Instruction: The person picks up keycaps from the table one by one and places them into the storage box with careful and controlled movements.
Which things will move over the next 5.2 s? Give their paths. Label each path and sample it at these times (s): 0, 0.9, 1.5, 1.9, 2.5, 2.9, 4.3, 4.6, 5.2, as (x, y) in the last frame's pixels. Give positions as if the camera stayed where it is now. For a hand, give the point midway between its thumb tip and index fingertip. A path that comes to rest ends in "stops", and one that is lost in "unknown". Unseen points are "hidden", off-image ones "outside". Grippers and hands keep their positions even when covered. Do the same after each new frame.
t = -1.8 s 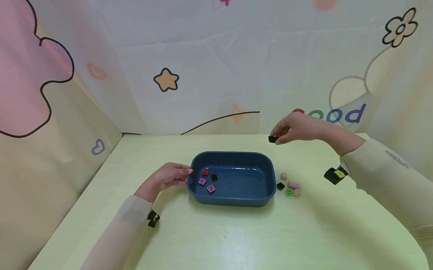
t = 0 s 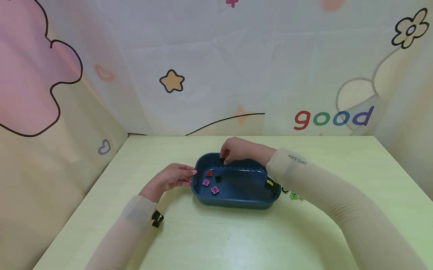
wide black keycap: (223, 160) (222, 170) (223, 173) stops
right hand: (225, 160) (225, 169) (226, 171) (228, 170) (228, 164) (234, 157) (303, 181) (302, 186) (298, 192)

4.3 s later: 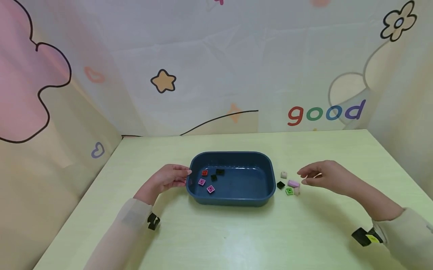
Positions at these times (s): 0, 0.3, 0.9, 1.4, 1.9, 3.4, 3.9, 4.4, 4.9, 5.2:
small cream keycap: (297, 191) (297, 191) (297, 191) (298, 191) (299, 185) (270, 138) (244, 142) (223, 158) (217, 176) (218, 179)
right hand: (297, 177) (296, 182) (293, 188) (293, 188) (295, 183) (268, 140) (245, 143) (225, 158) (219, 174) (219, 178)

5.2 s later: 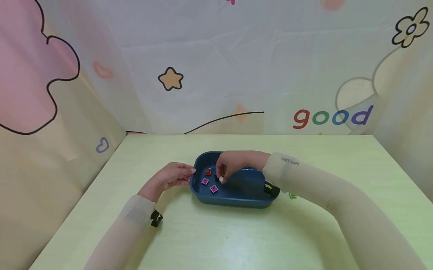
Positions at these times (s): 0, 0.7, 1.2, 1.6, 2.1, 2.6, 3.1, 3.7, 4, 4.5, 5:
long light pink keycap: (297, 187) (297, 187) (297, 187) (297, 187) (297, 187) (297, 187) (297, 187) (297, 186) (298, 185) (299, 163) (280, 137)
right hand: (223, 178) (223, 182) (223, 178) (229, 158) (270, 153) (296, 171) (297, 183) (294, 185) (295, 183) (295, 164) (278, 141)

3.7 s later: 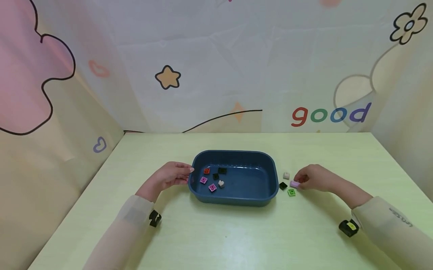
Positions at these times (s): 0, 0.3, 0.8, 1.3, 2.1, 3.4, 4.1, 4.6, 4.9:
long light pink keycap: (296, 184) (296, 183) (297, 161) (278, 136) (248, 138) (229, 171) (230, 175) stops
right hand: (292, 183) (293, 182) (293, 162) (276, 139) (247, 139) (230, 169) (231, 173) stops

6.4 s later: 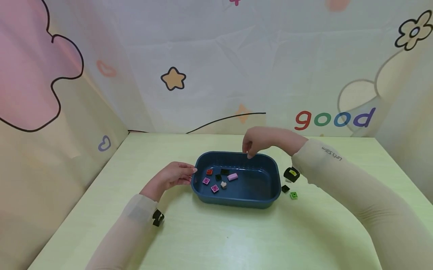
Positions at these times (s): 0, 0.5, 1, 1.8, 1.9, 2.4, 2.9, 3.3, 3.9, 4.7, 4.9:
green keycap: (294, 196) (294, 196) (294, 196) (294, 196) (294, 196) (294, 195) (295, 195) (296, 191) (301, 181) (298, 156) (296, 151)
right hand: (246, 154) (264, 153) (289, 164) (293, 190) (292, 191) (290, 194) (291, 193) (293, 189) (297, 181) (294, 158) (292, 153)

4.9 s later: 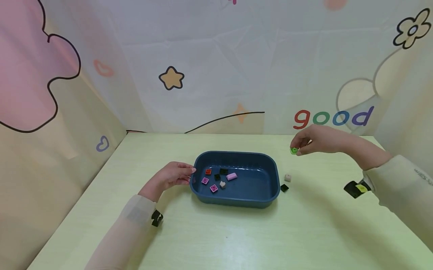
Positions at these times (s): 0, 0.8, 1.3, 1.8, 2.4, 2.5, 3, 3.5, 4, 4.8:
green keycap: (294, 150) (265, 138) (244, 147) (231, 164) (230, 176) (230, 177) (228, 178) (224, 180) stops
right hand: (291, 152) (264, 140) (245, 148) (233, 163) (231, 174) (231, 174) (229, 175) (225, 177) (225, 177) (232, 161)

